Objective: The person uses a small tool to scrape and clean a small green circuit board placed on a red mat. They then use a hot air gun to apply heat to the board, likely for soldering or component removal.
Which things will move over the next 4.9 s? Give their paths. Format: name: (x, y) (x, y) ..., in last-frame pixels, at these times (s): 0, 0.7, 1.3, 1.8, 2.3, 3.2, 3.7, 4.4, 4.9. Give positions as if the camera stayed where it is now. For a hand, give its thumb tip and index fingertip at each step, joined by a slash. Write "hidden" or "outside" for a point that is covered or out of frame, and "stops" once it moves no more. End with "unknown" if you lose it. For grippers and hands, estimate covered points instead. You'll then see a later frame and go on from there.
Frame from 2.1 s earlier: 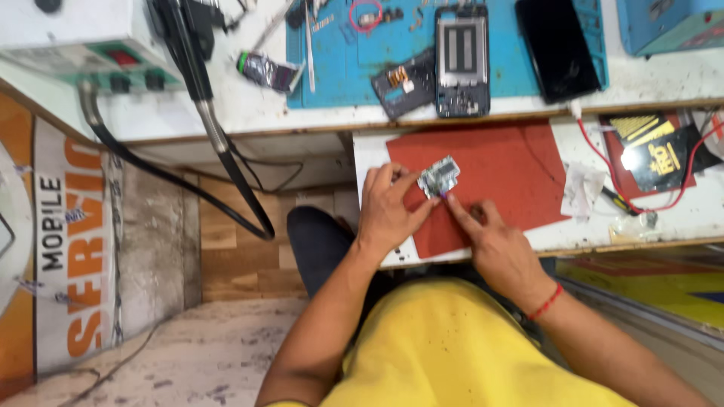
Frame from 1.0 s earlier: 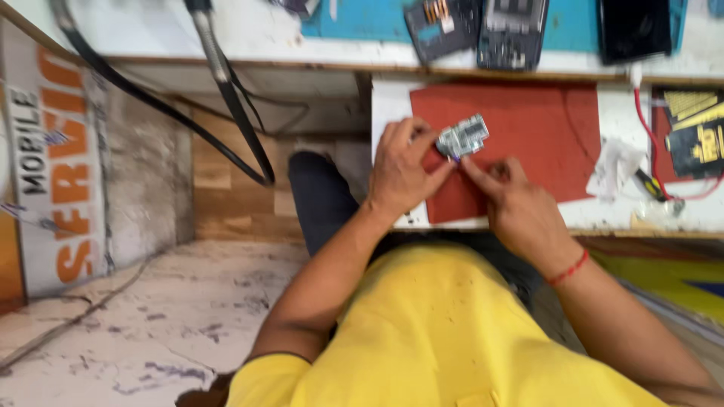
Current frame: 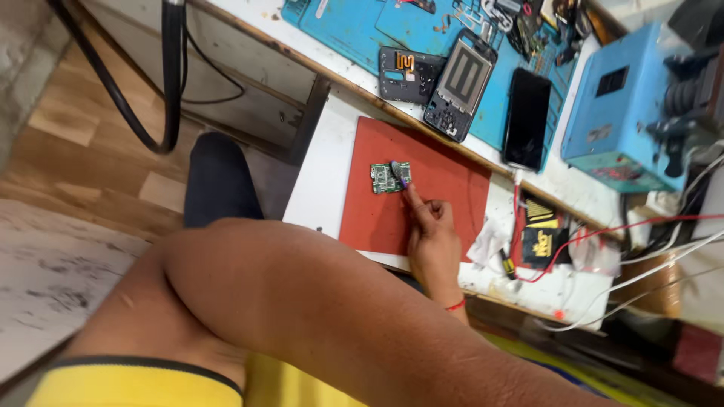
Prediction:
small green circuit board: (389, 177) (399, 172) (397, 171) (400, 166) (397, 171) (395, 166) (402, 163) stops
small purple cleaning brush: (402, 179) (420, 165) (412, 172) (410, 178) (411, 174) (402, 175) (394, 176) (391, 162) (404, 167)
left hand: outside/(580, 402) (394, 192)/(390, 157) (387, 187)/(384, 156) (389, 187)/(385, 159) (387, 194)/(382, 166) (384, 185)/(377, 156) (385, 184)/(380, 154) (383, 193)/(382, 152) (388, 181)/(387, 136)
right hand: (417, 219)/(411, 190) (432, 215)/(426, 173) (430, 212)/(419, 177) (429, 225)/(418, 182) (425, 223)/(417, 182) (426, 216)/(410, 176) (420, 224)/(404, 187) (420, 212)/(403, 172) (424, 214)/(413, 174)

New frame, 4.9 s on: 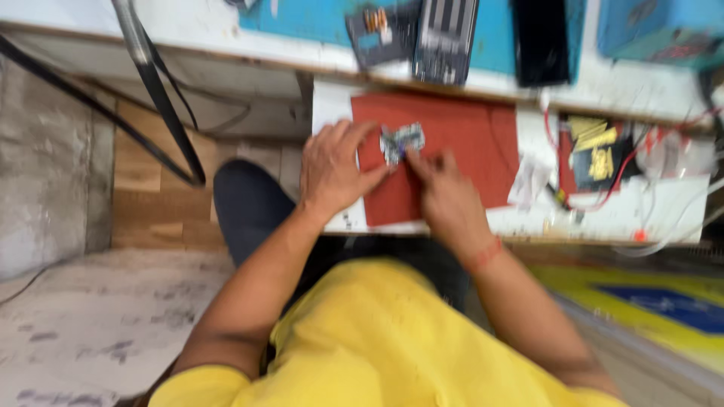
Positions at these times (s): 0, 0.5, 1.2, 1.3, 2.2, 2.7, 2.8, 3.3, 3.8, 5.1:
small green circuit board: (402, 142) (395, 147) (395, 148) (400, 146) (397, 154) (397, 153) (397, 153) (397, 155) (394, 158) (425, 142)
small purple cleaning brush: (400, 147) (411, 147) (418, 134) (396, 161) (398, 164) (390, 168) (404, 163) (408, 149) (412, 146) (387, 165)
left hand: (387, 167)/(371, 123) (387, 173)/(374, 141) (388, 174)/(373, 146) (389, 175)/(375, 142) (381, 180)/(372, 150) (382, 180)/(371, 150) (383, 178)/(370, 150) (384, 179)/(370, 150) (383, 180)/(370, 153) (463, 291)/(477, 251)
right hand: (436, 187)/(411, 151) (438, 195)/(418, 151) (444, 180)/(427, 139) (427, 205)/(402, 168) (429, 202)/(402, 168) (423, 206)/(397, 172) (434, 196)/(408, 161) (436, 188)/(416, 155) (439, 187)/(423, 151) (417, 201)/(394, 173)

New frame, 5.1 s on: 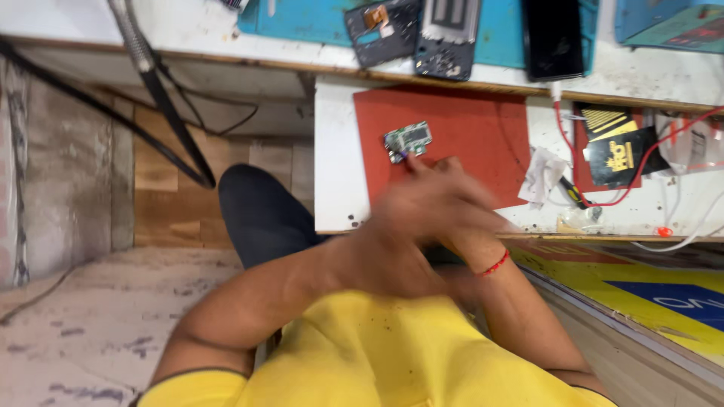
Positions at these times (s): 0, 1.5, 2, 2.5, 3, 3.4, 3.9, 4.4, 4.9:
small green circuit board: (407, 140) (407, 140) (447, 136) (437, 143) (432, 141) (460, 151) (470, 155) (437, 164) (436, 148)
small purple cleaning brush: (403, 153) (410, 165) (455, 126) (437, 144) (429, 164) (428, 147) (412, 171) (412, 172) (415, 162)
left hand: (474, 283)/(489, 243) (404, 173)/(399, 136) (425, 163)/(414, 129) (414, 173)/(392, 143) (414, 175)/(399, 143) (403, 182)/(385, 156) (400, 184)/(387, 156) (411, 177)/(396, 148) (411, 172)/(395, 143)
right hand: (434, 189)/(411, 161) (451, 199)/(427, 165) (473, 180)/(454, 141) (462, 192)/(443, 155) (469, 205)/(443, 162) (452, 194)/(430, 159) (440, 202)/(417, 169) (452, 216)/(419, 175) (458, 202)/(427, 168)

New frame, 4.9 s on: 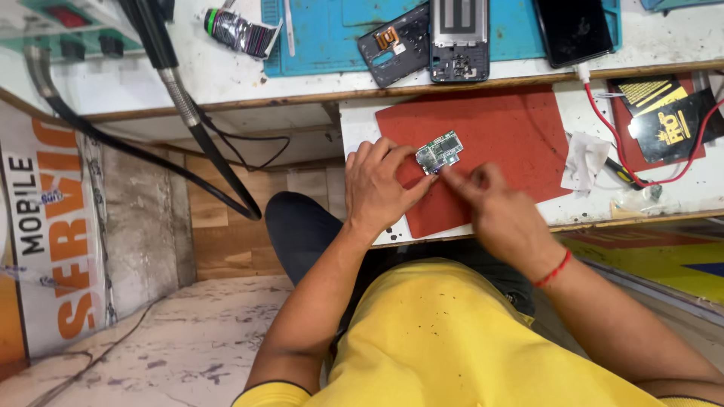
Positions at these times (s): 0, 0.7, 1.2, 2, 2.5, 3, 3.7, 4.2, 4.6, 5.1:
small purple cleaning brush: (437, 168) (454, 151) (457, 137) (433, 163) (453, 157) (447, 145) (442, 171) (453, 150) (438, 168) (457, 159)
left hand: (432, 179)/(414, 153) (431, 179)/(414, 152) (431, 185)/(413, 158) (427, 179)/(411, 149) (427, 181)/(408, 155) (425, 181)/(407, 153) (426, 176)/(407, 137) (434, 179)/(415, 151) stops
right hand: (485, 204)/(449, 172) (490, 186)/(460, 154) (494, 184)/(469, 146) (475, 203)/(444, 167) (494, 179)/(455, 157) (494, 182)/(459, 148) (481, 203)/(448, 169) (482, 187)/(460, 151) (477, 199)/(449, 167) (490, 197)/(464, 160)

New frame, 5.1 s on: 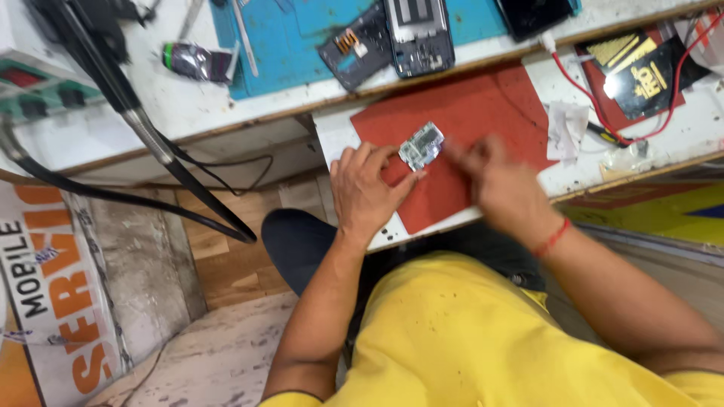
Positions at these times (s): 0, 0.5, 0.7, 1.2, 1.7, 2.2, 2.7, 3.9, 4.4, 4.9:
small green circuit board: (421, 147) (419, 146) (420, 145) (417, 141) (414, 141) (416, 134) (409, 138) (409, 141) (405, 141) (394, 150)
small purple cleaning brush: (438, 144) (440, 126) (441, 144) (446, 123) (427, 130) (419, 140) (417, 157) (409, 146) (421, 147) (420, 149)
left hand: (419, 173)/(397, 148) (423, 175)/(396, 150) (419, 171)/(394, 147) (417, 170)/(393, 144) (418, 174)/(394, 149) (416, 168)/(392, 142) (409, 167)/(386, 140) (404, 172)/(376, 135) (406, 169)/(380, 142) (400, 171)/(371, 154)
right hand: (478, 176)/(445, 144) (479, 162)/(453, 126) (483, 177)/(451, 141) (489, 158)/(455, 120) (471, 164)/(435, 134) (465, 173)/(428, 142) (471, 190)/(427, 159) (452, 178)/(412, 148) (465, 176)/(426, 151) (458, 175)/(417, 152)

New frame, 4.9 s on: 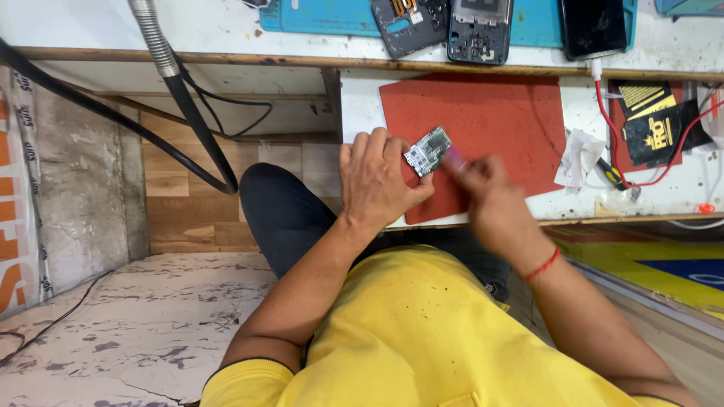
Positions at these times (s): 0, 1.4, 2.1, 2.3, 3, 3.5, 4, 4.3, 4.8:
small green circuit board: (428, 151) (434, 141) (433, 146) (437, 146) (434, 144) (430, 137) stops
small purple cleaning brush: (449, 157) (433, 160) (432, 167) (438, 166) (427, 148) (425, 153) (435, 143) (433, 123) (439, 147)
left hand: (427, 173)/(405, 149) (426, 170)/(407, 139) (426, 177)/(407, 147) (429, 178)/(411, 148) (426, 175)/(409, 149) (417, 168)/(407, 135) (420, 165)/(405, 133) (423, 168)/(408, 131) (425, 172)/(408, 142)
right hand: (478, 192)/(446, 160) (470, 194)/(439, 161) (477, 191)/(446, 157) (477, 204)/(448, 168) (465, 189)/(438, 154) (477, 177)/(432, 155) (489, 156)/(439, 144) (480, 147)/(444, 123) (472, 189)/(446, 150)

